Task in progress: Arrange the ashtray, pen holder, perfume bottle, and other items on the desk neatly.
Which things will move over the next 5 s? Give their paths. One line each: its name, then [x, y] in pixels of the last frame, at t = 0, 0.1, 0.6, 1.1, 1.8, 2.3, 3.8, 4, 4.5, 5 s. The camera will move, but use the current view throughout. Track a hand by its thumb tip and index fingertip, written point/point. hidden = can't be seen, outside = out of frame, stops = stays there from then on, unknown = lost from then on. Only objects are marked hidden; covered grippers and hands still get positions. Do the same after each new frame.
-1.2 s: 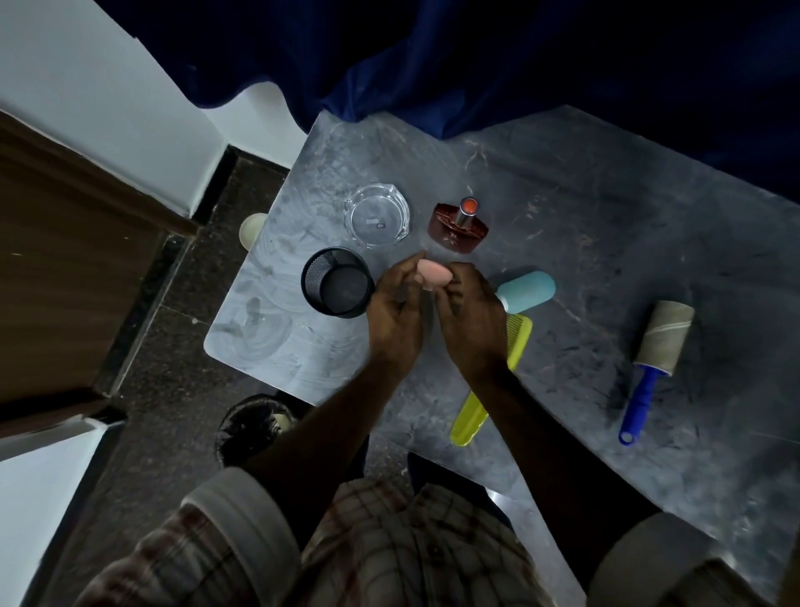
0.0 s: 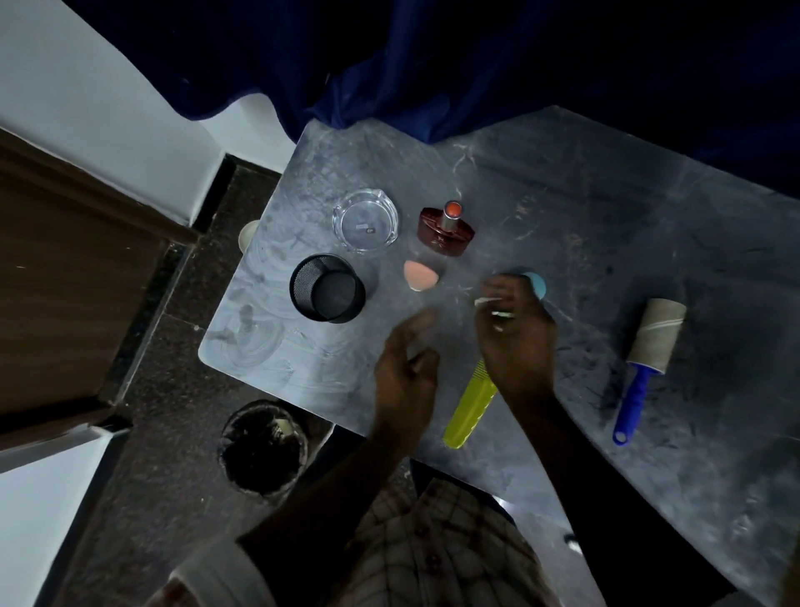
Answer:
light blue cosmetic tube: [525, 288] [510, 294] [537, 275] [424, 321] [399, 319] [403, 318] [396, 319] stops
yellow comb: [479, 392] [479, 392] [479, 392] [479, 392] [479, 392] [479, 392] [490, 379] [493, 379] [470, 317] [457, 316]
left hand: [428, 353]/[424, 319] [462, 359]/[471, 322] [521, 293]/[518, 254] [431, 364]/[405, 308] [404, 366]/[378, 308] [415, 360]/[385, 304] [469, 444]/[465, 395] [471, 444]/[464, 397] [454, 384]/[439, 356] [440, 379]/[422, 356]
right hand: [485, 305]/[489, 287] [516, 308]/[527, 290] [521, 287]/[559, 280] [435, 334]/[435, 315] [409, 329]/[408, 311] [406, 331]/[409, 305] [515, 344]/[530, 325] [522, 339]/[535, 330] [509, 264]/[517, 252] [490, 270]/[496, 260]

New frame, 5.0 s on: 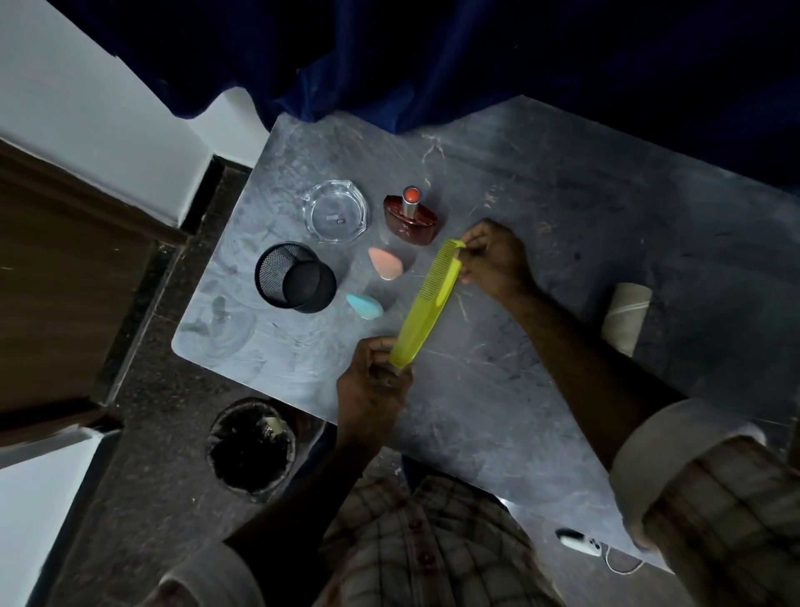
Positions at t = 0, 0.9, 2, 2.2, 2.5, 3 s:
lint roller with blue handle: [622, 330] [622, 330] [622, 330] [616, 346] [590, 344] [493, 337]
left hand: [410, 366]/[392, 343] [413, 361]/[390, 338] [565, 417]/[557, 388] [597, 420]/[585, 382] [560, 413]/[552, 378] [473, 404]/[473, 377]
right hand: [459, 258]/[464, 248] [461, 250]/[466, 244] [642, 368]/[646, 369] [608, 370]/[618, 374] [575, 372]/[581, 379] [477, 357]/[485, 364]

